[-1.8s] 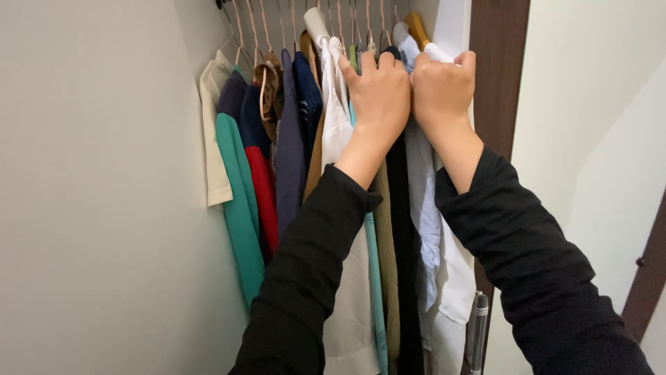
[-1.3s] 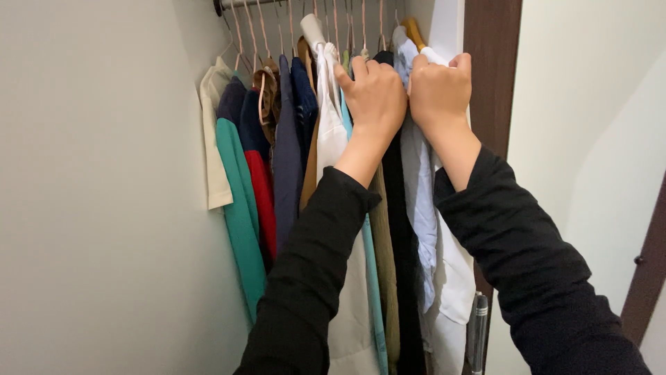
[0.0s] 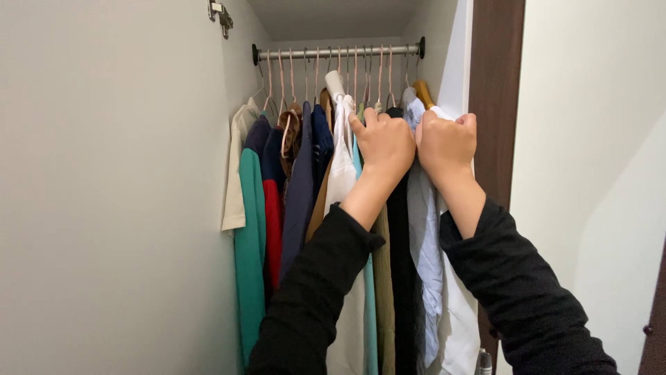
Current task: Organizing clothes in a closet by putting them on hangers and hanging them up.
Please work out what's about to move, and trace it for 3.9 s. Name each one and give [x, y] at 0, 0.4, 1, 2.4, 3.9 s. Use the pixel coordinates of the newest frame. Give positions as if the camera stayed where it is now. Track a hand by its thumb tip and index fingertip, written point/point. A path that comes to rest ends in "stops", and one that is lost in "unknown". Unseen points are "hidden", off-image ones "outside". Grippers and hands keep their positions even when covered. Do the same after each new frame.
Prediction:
white shirt on wooden hanger: [458, 292] [448, 296] [424, 188] stops
pale blue shirt: [424, 224] [423, 228] [428, 192] stops
khaki knit top: [384, 260] [381, 257] [381, 257] [404, 252] [401, 266]
turquoise printed garment: [369, 276] [365, 270] [365, 270] [368, 255] [382, 270]
off-white cuffed shirt: [340, 185] [333, 208] [333, 208] [348, 266] [353, 262]
left hand: [403, 128]/[393, 134] [395, 153]/[383, 132] [378, 177]/[377, 147] [365, 127]/[359, 122] [325, 147]/[315, 135]
right hand: [425, 123]/[430, 132] [415, 130]/[421, 135] [380, 153]/[378, 130] [401, 123]/[401, 131] [347, 167]/[360, 133]

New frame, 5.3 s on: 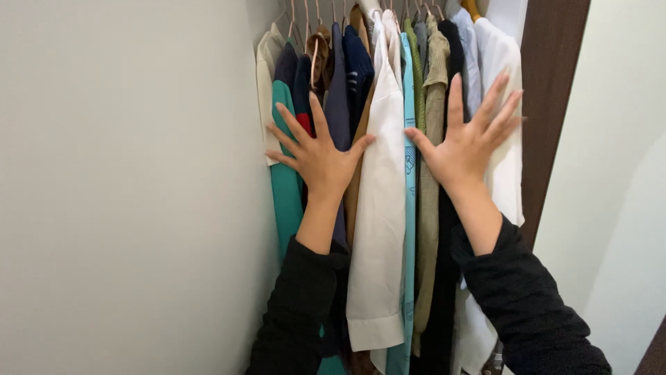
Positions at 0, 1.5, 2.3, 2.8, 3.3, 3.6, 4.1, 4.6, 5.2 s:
white shirt on wooden hanger: [506, 172] [506, 172] [505, 167] [483, 179] stops
pale blue shirt: [471, 94] [471, 94] [479, 138] [464, 199] stops
khaki knit top: [430, 187] [413, 209] [434, 231] [420, 212] stops
turquoise printed garment: [410, 193] [399, 199] [421, 221] [401, 223] stops
off-white cuffed shirt: [381, 187] [371, 185] [368, 195] [377, 211] stops
left hand: [376, 137]/[317, 95] [360, 138]/[340, 111] [352, 153]/[334, 122] [358, 218]/[315, 192] [384, 252]/[332, 212] [386, 273]/[338, 236] [381, 301]/[337, 266] [379, 335]/[334, 296] [372, 217]/[315, 188]
right hand: [409, 132]/[457, 81] [402, 135]/[390, 120] [416, 157]/[428, 165] [437, 202]/[474, 169] [407, 243]/[446, 204] [406, 259]/[441, 231] [400, 296]/[426, 264] [399, 337]/[425, 300] [428, 224]/[494, 191]

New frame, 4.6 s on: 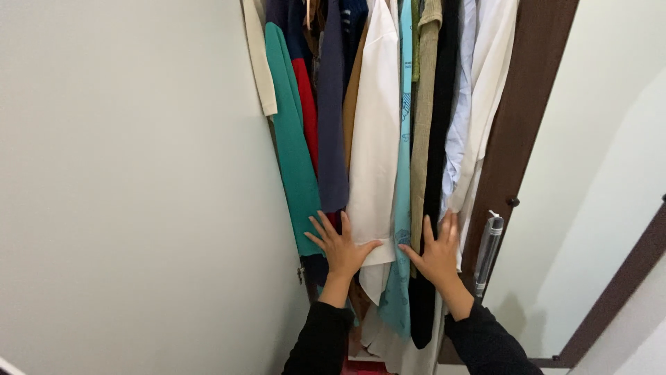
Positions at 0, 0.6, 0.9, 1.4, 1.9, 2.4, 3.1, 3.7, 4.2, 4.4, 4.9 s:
left hand: [383, 244]/[342, 209] [380, 127]/[323, 92] [381, 103]/[328, 55] [397, 70]/[339, 15] [401, 74]/[345, 24] [402, 111]/[351, 61] [394, 192]/[344, 156] [394, 259]/[351, 226] [394, 277]/[355, 242] [397, 280]/[357, 242] [395, 301]/[354, 259]
right hand: [401, 246]/[428, 214] [436, 133]/[506, 93] [407, 104]/[462, 52] [420, 71]/[483, 12] [416, 71]/[471, 15] [410, 105]/[463, 53] [404, 188]/[449, 156] [400, 257]/[434, 225] [405, 281]/[431, 248] [405, 284]/[430, 249] [405, 303]/[428, 262]

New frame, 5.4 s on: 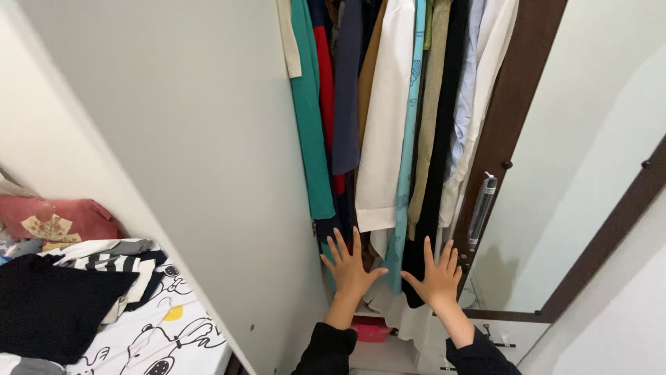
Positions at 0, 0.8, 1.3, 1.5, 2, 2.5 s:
left hand: [389, 273]/[354, 228] [379, 333]/[345, 275] [375, 342]/[339, 283] [377, 340]/[341, 283] [379, 324]/[346, 280] [385, 319]/[353, 279]
right hand: [402, 274]/[427, 236] [386, 330]/[416, 289] [388, 335]/[420, 294] [392, 335]/[423, 294] [396, 329]/[427, 290] [403, 325]/[429, 289]

